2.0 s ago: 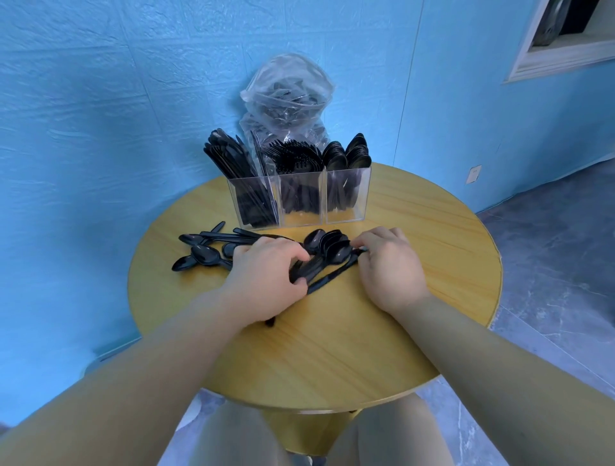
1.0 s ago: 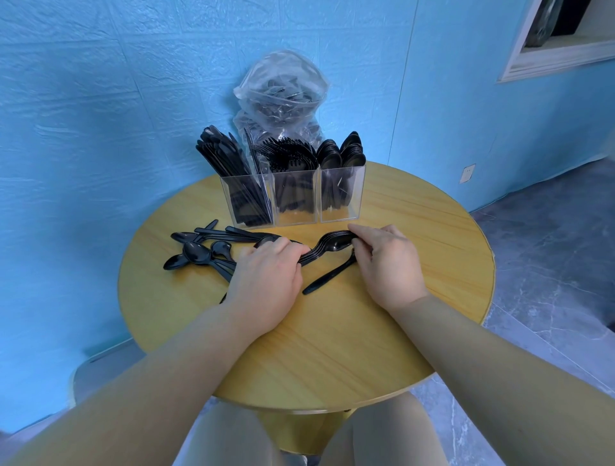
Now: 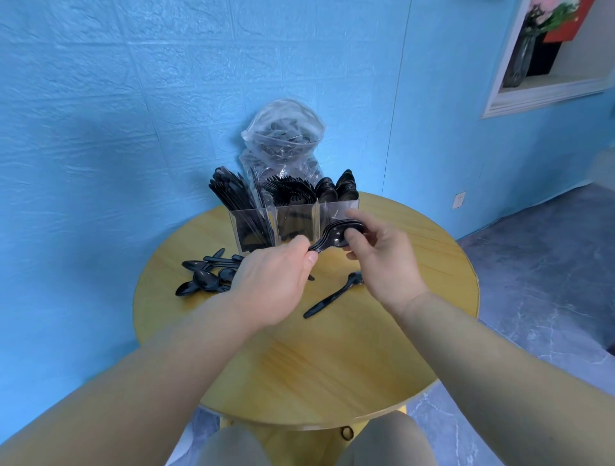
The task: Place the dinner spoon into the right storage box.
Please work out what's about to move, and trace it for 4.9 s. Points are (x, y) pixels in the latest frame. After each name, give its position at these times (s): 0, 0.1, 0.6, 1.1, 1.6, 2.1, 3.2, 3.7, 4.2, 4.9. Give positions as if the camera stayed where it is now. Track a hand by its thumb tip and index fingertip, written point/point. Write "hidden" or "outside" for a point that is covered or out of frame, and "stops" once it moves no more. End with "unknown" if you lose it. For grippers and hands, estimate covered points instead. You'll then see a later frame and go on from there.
stack of black plastic spoons: (320, 243) (322, 227) (357, 124) (330, 174) hidden hidden hidden hidden hidden hidden
black plastic spoon: (335, 295) (335, 295) (335, 295) (335, 295) (335, 295) (335, 295) (335, 295) (335, 295) (335, 295) (310, 310)
pair of black plastic spoons: (258, 290) (258, 290) (258, 290) (258, 290) (258, 290) (258, 290) (258, 290) (258, 290) (254, 298) (276, 296)
left hand: (314, 247)/(302, 260) (318, 232)/(305, 247) (331, 194)/(317, 151) (333, 197)/(319, 155) (340, 203)/(329, 150) (331, 190)/(326, 170) (336, 195)/(328, 167) (327, 210)/(321, 176) (268, 305)/(256, 279) (268, 292)/(278, 292)
right hand: (350, 230)/(340, 210) (356, 214)/(343, 199) (384, 94)/(371, 88) (334, 154)/(322, 154) (354, 171)/(343, 152) (343, 196)/(336, 172) (339, 192)/(334, 167) (354, 198)/(351, 168) (347, 286)/(333, 270) (338, 292)/(331, 292)

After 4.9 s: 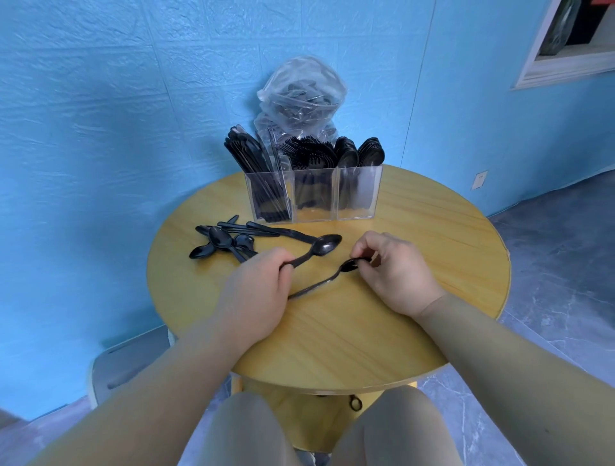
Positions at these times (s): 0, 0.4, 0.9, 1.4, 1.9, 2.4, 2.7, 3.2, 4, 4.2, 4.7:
black plastic spoon: (329, 280) (323, 278) (321, 274) (322, 274) (323, 275) (322, 279) (318, 259) (384, 126) (352, 145) (353, 155) hidden
pair of black plastic spoons: (296, 261) (318, 275) (319, 275) (321, 276) (321, 277) (320, 282) (317, 261) (384, 123) (354, 140) (354, 150) hidden
left hand: (287, 258)/(297, 259) (300, 271)/(319, 259) (302, 277)/(316, 257) (304, 271)/(316, 264) (302, 275)/(320, 265) (304, 279)/(319, 268) (299, 263)/(313, 251) (350, 159)/(343, 123) (351, 161)/(343, 125) (352, 161)/(346, 126) (352, 162)/(344, 119)
right hand: (359, 262)/(352, 261) (352, 259)/(349, 255) (348, 265)/(357, 262) (350, 263)/(356, 258) (348, 263)/(356, 256) (346, 270)/(350, 264) (356, 247)/(355, 244) (444, 88)/(430, 77) (364, 116)/(356, 117) (366, 130)/(354, 130) (366, 134)/(345, 123)

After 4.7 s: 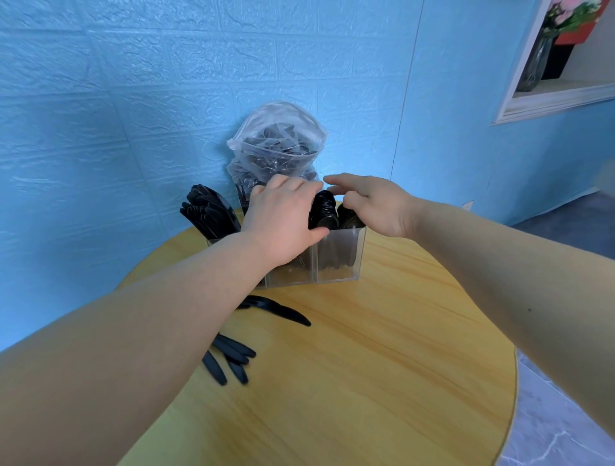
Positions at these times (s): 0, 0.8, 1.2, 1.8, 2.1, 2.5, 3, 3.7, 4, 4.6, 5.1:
black plastic knives: (263, 303) (263, 303) (263, 303) (260, 307) (269, 319) (289, 324) (313, 325) (194, 196) (187, 178) hidden hidden
left hand: (330, 224)/(320, 175) (248, 338)/(227, 289) (231, 355)/(204, 310) (225, 353)/(215, 315) (234, 368)/(234, 331) (270, 322)/(280, 299) (300, 313)/(310, 310) (178, 170)/(175, 168) (160, 156)/(157, 153) (221, 219)/(189, 168) (221, 337)/(179, 292)
right hand: (345, 195)/(322, 180) (281, 315)/(274, 284) (279, 329)/(279, 299) (277, 310)/(278, 300) (294, 325)/(299, 323) (315, 335)/(313, 331) (333, 333)/(327, 328) (296, 255)/(290, 234) (281, 259)/(273, 239) (279, 262)/(271, 243) (253, 309)/(251, 288)

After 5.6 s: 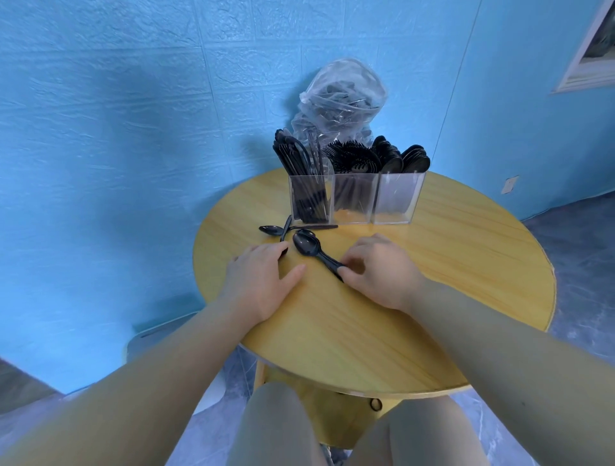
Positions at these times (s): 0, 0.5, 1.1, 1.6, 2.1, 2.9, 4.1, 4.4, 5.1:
small bunch of black plastic spoons: (329, 261) (336, 236) (362, 244) (362, 199) (392, 175) (424, 126) hidden hidden hidden
black plastic spoon: (283, 235) (283, 235) (283, 235) (283, 235) (283, 235) (283, 235) (283, 235) (283, 235) (292, 246)
left hand: (303, 260)/(287, 236) (313, 218)/(318, 208) (357, 205)/(347, 156) (357, 201)/(344, 226) (386, 185)/(371, 201) (404, 170)/(386, 139) (399, 168)/(391, 123) (336, 202)/(328, 170) (274, 249)/(293, 241)
right hand: (337, 265)/(338, 265) (357, 246)/(357, 253) (356, 197)/(348, 200) (392, 176)/(386, 162) (428, 151)/(414, 140) (451, 91)/(435, 92) (417, 147)/(421, 116) (373, 189)/(371, 165) (328, 246)/(320, 222)

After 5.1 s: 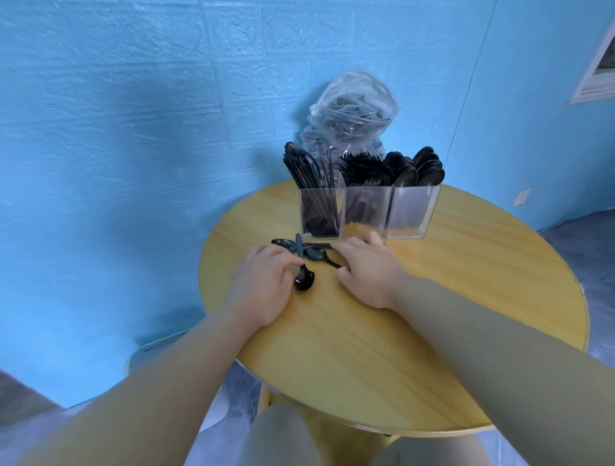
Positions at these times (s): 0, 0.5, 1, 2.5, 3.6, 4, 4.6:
black plastic spoon: (302, 262) (326, 287) (329, 280) (316, 236) (328, 223) (337, 225) (348, 230)
black plastic spoon: (307, 245) (334, 269) (355, 270) (398, 239) (397, 253) (387, 261) (347, 223)
black plastic spoon: (332, 262) (355, 280) (341, 274) (394, 235) (417, 234) (421, 240) (426, 235)
left hand: (282, 265)/(303, 256) (308, 275)/(314, 252) (311, 271)/(315, 252) (303, 224)/(310, 222) (328, 223)/(328, 244) (335, 218)/(331, 239) (359, 230)/(342, 251)
right hand: (339, 262)/(330, 236) (356, 276)/(342, 259) (352, 275)/(345, 267) (405, 243)/(384, 226) (389, 219)/(393, 208) (399, 223)/(405, 217) (381, 197)/(392, 212)

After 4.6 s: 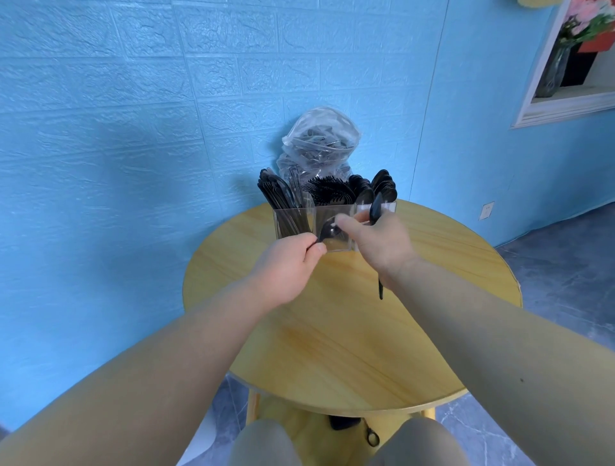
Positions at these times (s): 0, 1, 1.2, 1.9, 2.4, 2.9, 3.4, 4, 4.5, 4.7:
black plastic spoon: (315, 242) (327, 240) (329, 238) (327, 231) (331, 231) (354, 212) (390, 131) (362, 180) hidden hidden
black plastic spoon: (320, 238) (329, 239) (330, 237) (328, 229) (333, 229) (356, 210) (391, 129) (363, 178) hidden hidden
black plastic spoon: (378, 242) (331, 237) (332, 236) (329, 227) (334, 229) (357, 209) (391, 129) (363, 178) hidden hidden
left hand: (324, 241)/(310, 261) (323, 232)/(326, 255) (331, 239)/(328, 255) (329, 229)/(315, 245) (332, 229)/(320, 245) (357, 209)/(343, 223) (372, 192)/(354, 144) (369, 202)/(356, 164) stops
right hand: (339, 212)/(350, 225) (345, 230)/(356, 226) (346, 225)/(356, 215) (366, 208)/(365, 226) (361, 217)/(361, 217) (387, 191)/(376, 188) (422, 98)/(407, 102) (371, 168)/(359, 168) (390, 158)/(374, 158) (394, 163)/(377, 164)

